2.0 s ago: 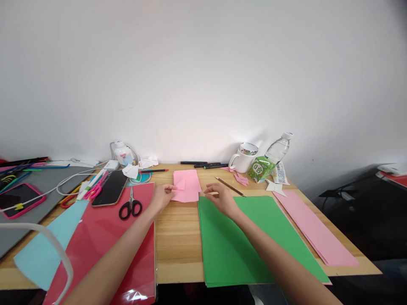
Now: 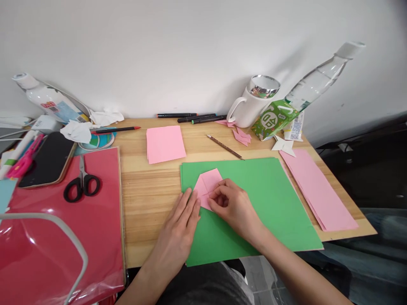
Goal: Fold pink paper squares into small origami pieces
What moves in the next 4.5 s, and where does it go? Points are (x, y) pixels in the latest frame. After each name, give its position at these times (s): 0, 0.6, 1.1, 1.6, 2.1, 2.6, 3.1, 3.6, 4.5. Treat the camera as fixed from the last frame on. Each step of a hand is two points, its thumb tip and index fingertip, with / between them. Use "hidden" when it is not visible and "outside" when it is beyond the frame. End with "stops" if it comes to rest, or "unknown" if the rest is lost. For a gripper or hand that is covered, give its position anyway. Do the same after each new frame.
left hand: (196, 218)/(206, 201) (196, 219)/(201, 202) (192, 219)/(199, 202) (194, 217)/(199, 202) (201, 222)/(207, 205) (209, 224)/(212, 204) (215, 232)/(210, 205) (215, 234)/(210, 204) (214, 230)/(210, 205)
right hand: (212, 199)/(213, 203) (213, 214)/(200, 206) (213, 213)/(198, 207) (213, 213)/(200, 208) (214, 216)/(200, 204) (223, 222)/(208, 211) (222, 223)/(208, 213) stops

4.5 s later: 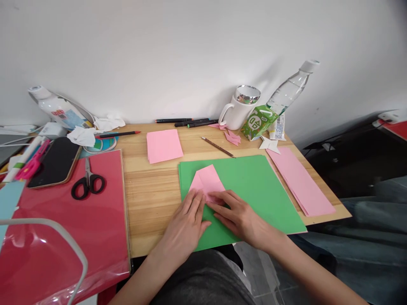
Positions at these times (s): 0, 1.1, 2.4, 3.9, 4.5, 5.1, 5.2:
pink paper square with folded corners: (207, 184) (207, 184) (203, 197) (199, 186) stops
left hand: (211, 221)/(206, 198) (208, 222)/(201, 198) (196, 216)/(191, 198) (195, 216)/(199, 196) (199, 222)/(202, 201) (196, 222)/(199, 204) (196, 223)/(199, 205)
right hand: (218, 213)/(204, 205) (213, 213)/(209, 215) (212, 177)/(207, 170) (201, 195)/(205, 198) (202, 191)/(200, 189) (206, 200)/(195, 191) (206, 200)/(195, 191)

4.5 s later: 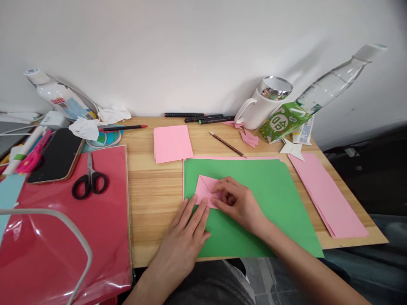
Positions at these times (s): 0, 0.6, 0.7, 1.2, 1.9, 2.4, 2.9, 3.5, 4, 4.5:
pink paper square with folded corners: (209, 191) (210, 191) (210, 191) (210, 191) (211, 191) (214, 192) (215, 192) (215, 192) (215, 194) (222, 210)
left hand: (209, 233)/(213, 210) (205, 233)/(209, 213) (204, 234)/(208, 214) (200, 231)/(206, 213) (218, 243)/(212, 209) (217, 242)/(213, 211) (219, 243)/(213, 207) (220, 239)/(210, 208) (214, 229)/(211, 205) (211, 234)/(209, 214)
right hand: (213, 198)/(211, 196) (218, 209)/(206, 199) (217, 209)/(205, 199) (217, 212)/(203, 202) (216, 212)/(206, 202) (231, 219)/(218, 212) (231, 220)/(218, 209) (227, 223)/(212, 209) (236, 229)/(231, 231) (249, 208)/(230, 206)

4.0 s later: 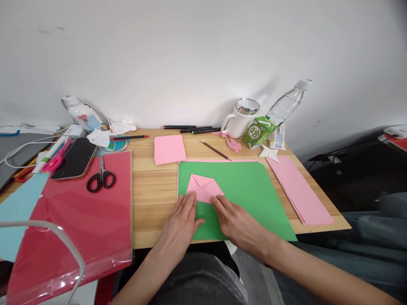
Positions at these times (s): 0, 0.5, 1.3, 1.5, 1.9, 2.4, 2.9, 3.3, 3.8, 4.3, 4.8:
pink paper square with folded corners: (204, 189) (209, 200) (197, 196) (197, 194) (199, 198) (197, 195) (198, 192) stops
left hand: (203, 217)/(201, 197) (200, 219)/(199, 204) (194, 211)/(194, 196) (191, 215)/(195, 201) (188, 217)/(194, 203) (167, 201)/(151, 181) (197, 220)/(203, 201) (196, 220)/(201, 203) (194, 226)/(198, 209) (198, 228)/(198, 207) (201, 229)/(201, 204)
right hand: (222, 217)/(218, 220) (230, 198)/(214, 196) (207, 206)/(207, 210) (206, 200)/(207, 205) (206, 225)/(203, 205) (207, 211)/(209, 211) (204, 200)/(207, 202) (205, 202)/(202, 203) (210, 203)/(199, 201) stops

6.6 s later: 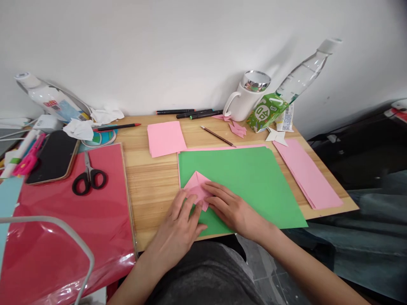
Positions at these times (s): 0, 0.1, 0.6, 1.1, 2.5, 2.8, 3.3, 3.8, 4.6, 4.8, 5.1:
right hand: (213, 207)/(205, 204) (213, 206)/(204, 203) (213, 205)/(200, 189) (213, 206)/(200, 187) (216, 196)/(200, 182) (211, 194)/(199, 183) (206, 190)/(193, 180) (194, 168)/(196, 169) (212, 183)/(214, 179) (203, 176)/(207, 175) (202, 171)/(201, 173)

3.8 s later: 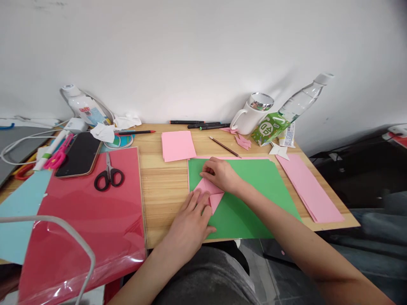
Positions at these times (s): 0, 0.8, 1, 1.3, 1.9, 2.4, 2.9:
left hand: (215, 231)/(209, 215) (215, 229)/(210, 214) (214, 229)/(211, 212) (211, 230)/(211, 214) (213, 228)/(211, 206) stops
right hand: (203, 174)/(205, 174) (220, 188)/(221, 185) (211, 181)/(215, 181) (211, 176)/(211, 178) (224, 203)/(222, 203) (214, 196)/(213, 199) (215, 196)/(213, 199)

